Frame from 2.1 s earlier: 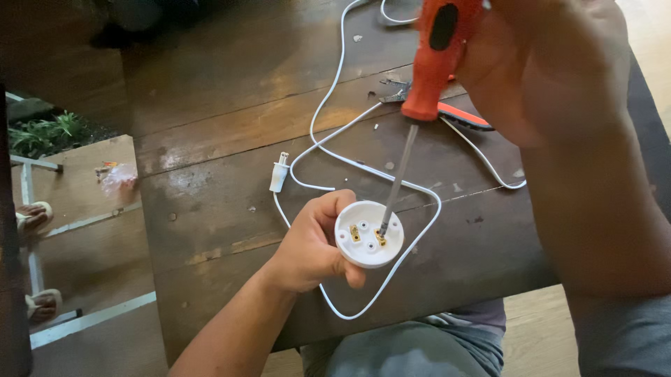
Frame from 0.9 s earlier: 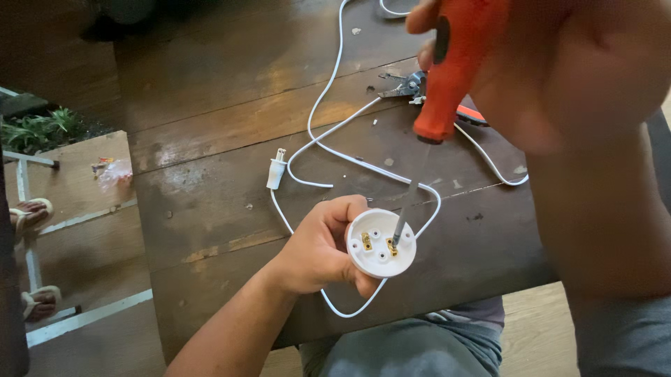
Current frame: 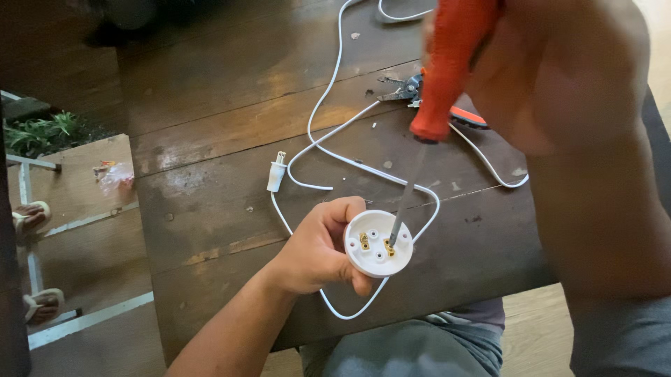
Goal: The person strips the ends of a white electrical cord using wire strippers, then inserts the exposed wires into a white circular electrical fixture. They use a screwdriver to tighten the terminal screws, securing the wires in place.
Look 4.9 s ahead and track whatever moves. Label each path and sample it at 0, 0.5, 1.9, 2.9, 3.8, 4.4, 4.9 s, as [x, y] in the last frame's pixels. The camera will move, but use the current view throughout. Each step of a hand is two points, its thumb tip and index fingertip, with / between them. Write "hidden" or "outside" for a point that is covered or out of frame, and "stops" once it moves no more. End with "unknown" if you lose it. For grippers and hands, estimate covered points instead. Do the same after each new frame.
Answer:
white round lamp socket: [379, 243] [377, 242] [373, 247] [376, 247] [373, 241] [371, 229] [361, 214]
red-handled screwdriver: [433, 115] [433, 114] [437, 118] [460, 132] [480, 158] [459, 123] [461, 118]
left hand: [368, 283]/[359, 245] [364, 281]/[358, 243] [359, 288]/[357, 242] [366, 285]/[360, 221] [359, 273]/[353, 214] [345, 255]/[351, 201] [335, 236]/[340, 194]
right hand: outside/[467, 23] outside/[470, 22] outside/[475, 28] outside/[486, 28] [589, 4]/[510, 27] outside/[507, 19] [589, 3]/[518, 21]

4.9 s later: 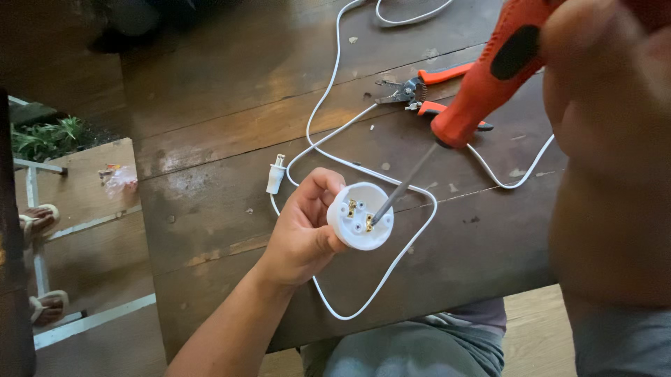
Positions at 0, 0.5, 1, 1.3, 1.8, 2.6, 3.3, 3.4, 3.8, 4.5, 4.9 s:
white round lamp socket: [362, 216] [358, 208] [350, 201] [268, 144] [297, 144] [253, 126] stops
red-handled screwdriver: [461, 120] [461, 111] [474, 100] [471, 102] [434, 147] [439, 150] [439, 150] [439, 150] [448, 143] [468, 128] [416, 178]
orange-handled wire strippers: [427, 94] [427, 94] [427, 94] [427, 94] [427, 94] [427, 94] [455, 76] [452, 81] stops
white electrical cord with plug: [358, 167] [358, 167] [358, 167] [358, 167] [358, 167] [368, 163] [372, 135] [372, 138] [374, 129] [356, 129] [360, 125]
left hand: [335, 238]/[341, 196] [329, 229]/[340, 189] [327, 221]/[332, 183] [272, 171]/[258, 133] [309, 155]/[299, 128] [301, 183]/[311, 166] [351, 167]/[357, 154] [348, 162]/[356, 157] [354, 170]/[356, 164] [322, 160]/[323, 148] [321, 160]/[319, 149]
right hand: [588, 7]/[518, 25] [580, 29]/[524, 40] [505, 71]/[509, 36] [481, 106]/[521, 71] [438, 169]/[470, 143] [466, 131]/[480, 65] [447, 99]/[461, 53] [431, 106]/[438, 72] [378, 176]/[376, 141] [498, 137]/[492, 119] [452, 133]/[470, 97]

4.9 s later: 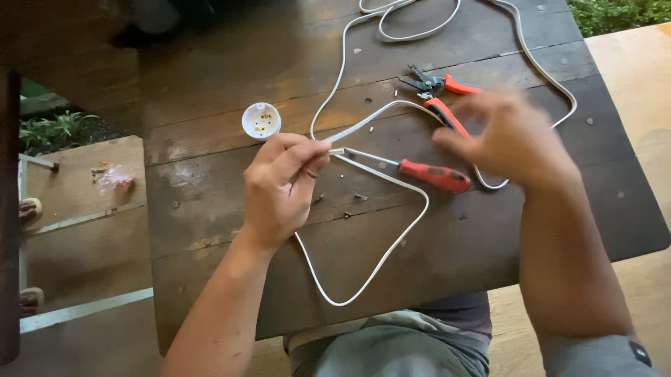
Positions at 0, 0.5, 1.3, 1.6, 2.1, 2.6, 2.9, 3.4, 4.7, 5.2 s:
orange-handled wire strippers: [440, 94] [456, 97] [391, 192] [382, 207] [380, 208] [380, 208] [385, 210] [379, 215] [378, 219] [447, 139]
white electrical cord with plug: [365, 121] [377, 123] [356, 120] [349, 122] [350, 123] [350, 123] [351, 123] [353, 128] [354, 130] [345, 125]
left hand: [326, 155]/[325, 143] [340, 160]/[342, 147] [319, 165]/[305, 136] [323, 172]/[318, 150] [336, 181]/[313, 155] [335, 180]/[318, 152] [333, 177]/[319, 138] [334, 191]/[322, 159] [330, 189]/[318, 157] [311, 173]/[295, 143]
right hand: [441, 142]/[457, 114] [449, 126]/[477, 80] [391, 219]/[357, 188] [380, 244]/[354, 201] [371, 239]/[352, 196] [374, 241]/[354, 198] [387, 246]/[353, 218] [385, 256]/[347, 229] [374, 254]/[350, 230] [438, 181]/[444, 134]

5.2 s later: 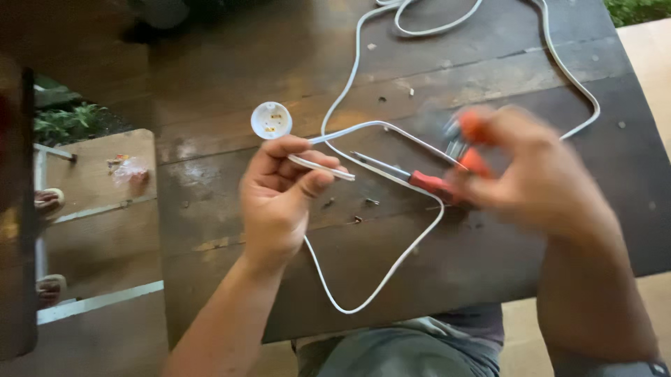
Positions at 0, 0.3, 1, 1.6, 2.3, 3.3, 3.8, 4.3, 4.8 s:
orange-handled wire strippers: [468, 141] [488, 107] [490, 115] stops
white electrical cord with plug: [358, 127] [364, 124] [394, 131] [396, 131] [396, 132] [389, 132] [397, 133] [390, 136] [391, 137]
left hand: [322, 176]/[306, 145] [332, 177]/[318, 154] [379, 204]/[384, 179] [382, 207]/[382, 196] [377, 218]/[387, 216] [375, 212]/[382, 201] [385, 198]/[382, 195] [369, 190]/[376, 187] [294, 139]/[238, 84]
right hand: [456, 185]/[465, 135] [465, 133]/[504, 85] [394, 201]/[396, 188] [394, 204]/[393, 193] [396, 207]/[395, 207] [393, 206]/[390, 199] [400, 195]/[394, 195] [409, 187]/[401, 185] [429, 162]/[418, 151]

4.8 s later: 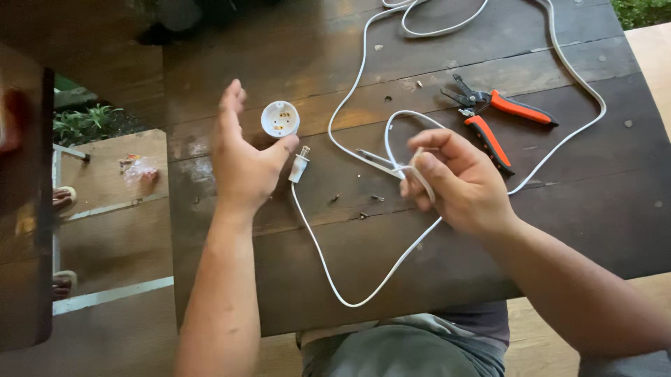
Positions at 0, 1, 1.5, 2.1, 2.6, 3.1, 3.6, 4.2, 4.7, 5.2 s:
white round lamp socket: [280, 119] [356, 177] [361, 178] [361, 178] [359, 178] [362, 180] [307, 138] [278, 121] stops
left hand: [292, 137]/[236, 83] [370, 193]/[347, 154] [369, 197]/[352, 154] [367, 198]/[357, 155] [363, 194]/[357, 157] [365, 197]/[364, 161] [319, 156]/[299, 115] [297, 137]/[266, 103] [303, 142]/[285, 112] [373, 182]/[367, 173]
right hand: [424, 158]/[413, 148] [386, 197]/[389, 182] [383, 200]/[385, 183] [388, 195]/[390, 182] [387, 200]/[384, 183] [385, 201]/[380, 185] [390, 198]/[385, 182] [391, 191]/[389, 167] [389, 190]/[391, 169] [388, 198]/[386, 175]

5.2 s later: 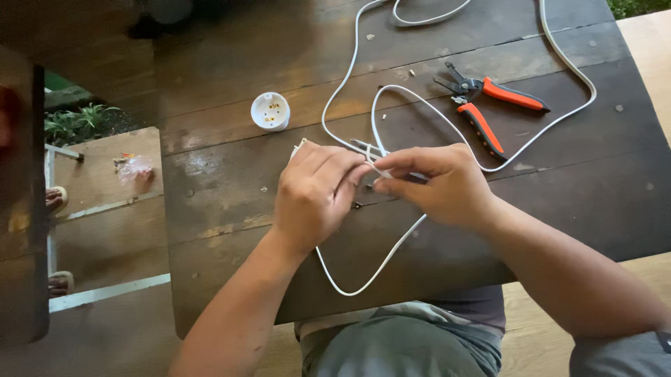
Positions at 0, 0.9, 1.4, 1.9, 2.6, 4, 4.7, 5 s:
orange-handled wire strippers: [479, 99] [479, 99] [479, 99] [479, 99] [479, 99] [477, 98] [390, 165] [391, 168]
white electrical cord with plug: [373, 118] [374, 119] [371, 127] [372, 126] [366, 127] [360, 117] [362, 117] [370, 114]
left hand: [367, 169]/[360, 160] [383, 187]/[374, 185] [383, 192]/[379, 194] [381, 193]/[375, 196] [366, 173]/[362, 172] [354, 159]/[356, 146] [327, 153]/[340, 142] [333, 163]/[347, 154]
right hand: [382, 186]/[380, 163] [391, 174]/[387, 171] [402, 176]/[401, 174] [413, 165]/[414, 167] [398, 181]/[400, 132] [478, 129]/[504, 75] [400, 190]/[396, 120] [403, 188]/[395, 120]

